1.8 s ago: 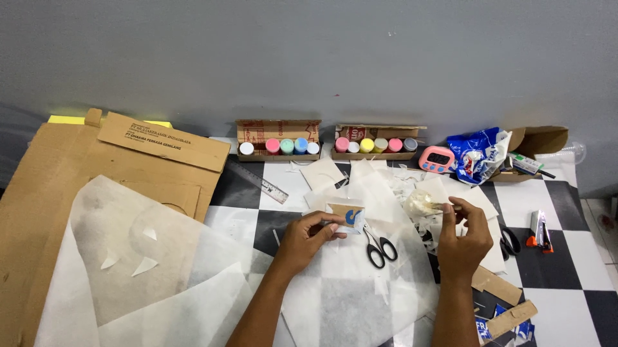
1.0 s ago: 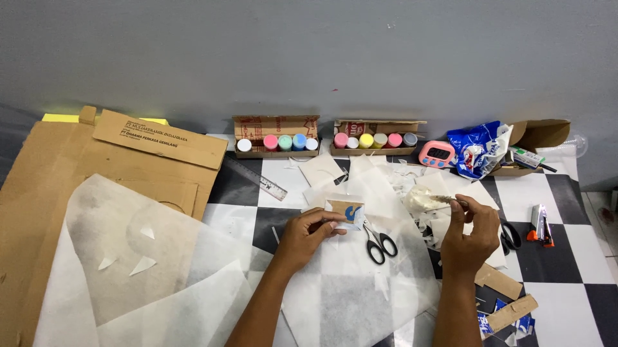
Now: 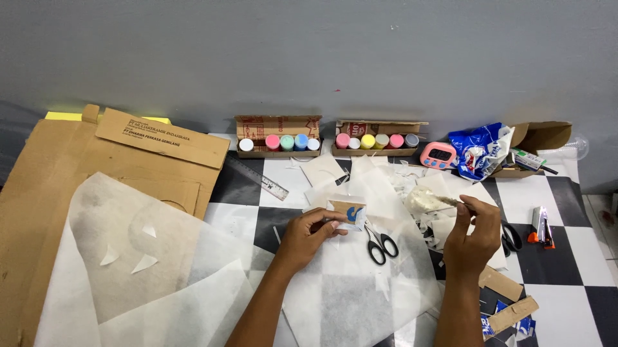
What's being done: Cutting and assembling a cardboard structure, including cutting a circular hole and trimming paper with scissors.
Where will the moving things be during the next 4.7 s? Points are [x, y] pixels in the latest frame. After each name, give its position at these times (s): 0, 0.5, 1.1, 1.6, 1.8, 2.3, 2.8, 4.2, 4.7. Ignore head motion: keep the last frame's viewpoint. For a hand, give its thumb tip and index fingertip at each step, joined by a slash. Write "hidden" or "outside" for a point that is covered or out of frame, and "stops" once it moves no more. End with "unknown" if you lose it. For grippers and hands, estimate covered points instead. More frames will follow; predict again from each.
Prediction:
flat glue spreader stick: [446, 200] [444, 200] [441, 201] [449, 201] [451, 201] [457, 203] [432, 200] [364, 207] [365, 207]
right hand: [466, 202]/[464, 198] [465, 201]/[462, 201] [455, 200]/[456, 201] [467, 203]/[465, 194] [471, 202]/[465, 195] [479, 209]/[481, 201] [457, 207]/[448, 205] [390, 213]/[384, 206] [389, 212]/[383, 205]

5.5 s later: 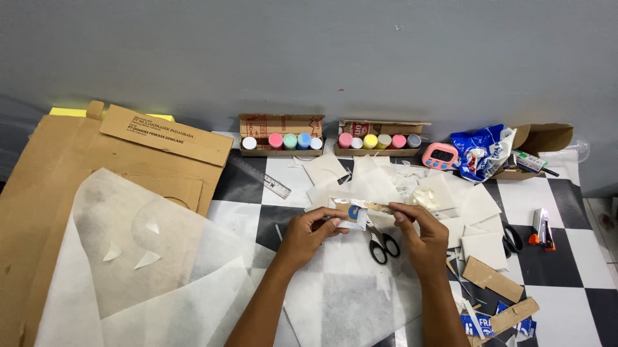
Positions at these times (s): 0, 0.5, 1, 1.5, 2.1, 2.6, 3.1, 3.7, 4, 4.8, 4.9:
flat glue spreader stick: [373, 205] [376, 205] [380, 204] [384, 204] [380, 205] [363, 208] stops
left hand: [338, 219]/[347, 213] [336, 218]/[345, 212] [336, 217]/[346, 211] [336, 217]/[344, 211] [338, 218]/[346, 212] [340, 223]/[351, 217] [340, 223]/[350, 217] [340, 223]/[350, 218] [342, 224]/[352, 220] [342, 228]/[353, 225] [343, 228]/[353, 224]
right hand: [398, 210]/[392, 203] [399, 211]/[394, 202] [404, 211]/[399, 202] [409, 210]/[404, 202] [405, 209]/[399, 202] [386, 216]/[381, 207] stops

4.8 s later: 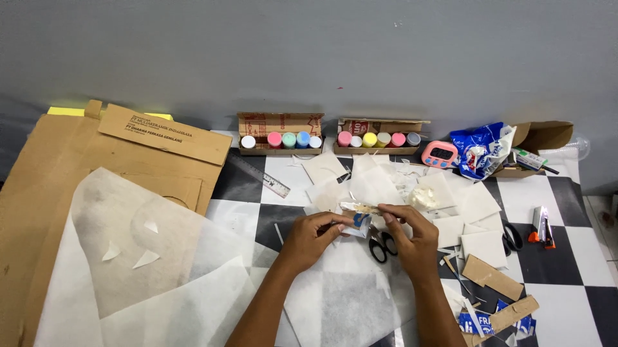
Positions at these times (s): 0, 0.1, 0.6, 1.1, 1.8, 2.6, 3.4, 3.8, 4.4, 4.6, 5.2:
flat glue spreader stick: [363, 207] [363, 207] [366, 207] [369, 207] [371, 208] [379, 209] [382, 208] [383, 208] [385, 207] [388, 207] [454, 196]
right hand: [387, 211]/[380, 206] [386, 211]/[379, 206] [390, 210]/[384, 206] [392, 210]/[387, 206] [394, 209]/[387, 205] [401, 209]/[394, 206] [402, 209]/[396, 205] [406, 209]/[398, 205] [407, 208]/[401, 205] [411, 208]/[405, 205] [468, 201]/[475, 197]

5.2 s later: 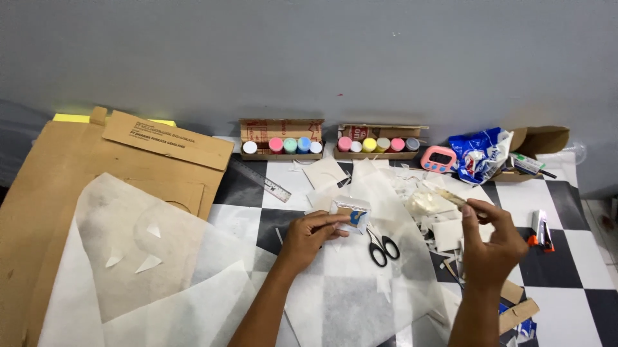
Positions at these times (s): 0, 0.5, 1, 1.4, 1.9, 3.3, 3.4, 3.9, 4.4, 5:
small paper-covered cardboard piece with blue print: [351, 215] [349, 218] [348, 228] [349, 227] [345, 229] stops
flat glue spreader stick: [454, 200] [442, 207] [417, 207] [397, 208] [394, 222] [413, 202] [415, 197] [417, 197] [439, 200] [438, 195]
small clear cup of white glue: [423, 204] [423, 204] [416, 202] [406, 205] [406, 208] [413, 200] stops
left hand: [338, 226]/[349, 216] [335, 225]/[351, 222] [331, 223]/[347, 233] [332, 224]/[345, 233] [333, 223]/[335, 214] stops
right hand: [467, 205]/[474, 201] [451, 209]/[453, 204] [382, 218]/[380, 214] [379, 223]/[380, 216] [432, 228]/[415, 191] [408, 218]/[424, 190] [405, 213]/[424, 187] [423, 193]/[422, 188] [449, 201]/[453, 198] [450, 200]/[456, 197]

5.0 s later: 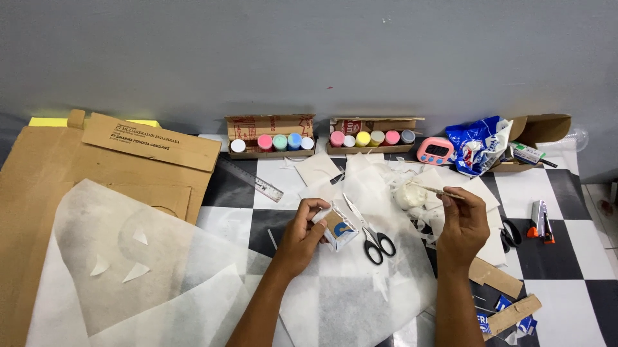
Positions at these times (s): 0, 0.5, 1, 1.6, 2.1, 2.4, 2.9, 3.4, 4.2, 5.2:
small paper-covered cardboard piece with blue print: [337, 227] [337, 227] [338, 226] [342, 232] [347, 236] [347, 237] [343, 245] [336, 238] [341, 228] [342, 230]
flat glue spreader stick: [435, 190] [430, 197] [426, 209] stops
left hand: [323, 222]/[328, 209] [323, 222]/[328, 209] [324, 223]/[328, 210] [331, 229]/[330, 211] [337, 233]/[339, 215] [339, 232]/[341, 215] [343, 230]/[345, 224] [335, 220]/[336, 221] [328, 214]/[329, 214] [334, 224]/[335, 218]
right hand: [447, 195]/[453, 192] [432, 204]/[442, 197] [422, 210]/[444, 202] [362, 227]/[358, 217] [362, 226]/[353, 221] [359, 228]/[354, 225] [347, 237]/[349, 235] [347, 237]/[346, 237] [352, 227]/[352, 228] [352, 225]/[351, 226]

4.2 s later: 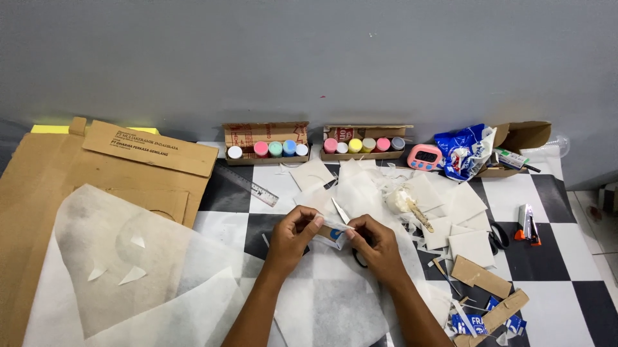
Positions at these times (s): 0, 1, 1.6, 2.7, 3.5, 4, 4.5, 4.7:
left hand: [320, 219]/[322, 218] [326, 228]/[327, 222] [327, 226]/[327, 228] [328, 226]/[326, 233] [326, 223]/[322, 220] stops

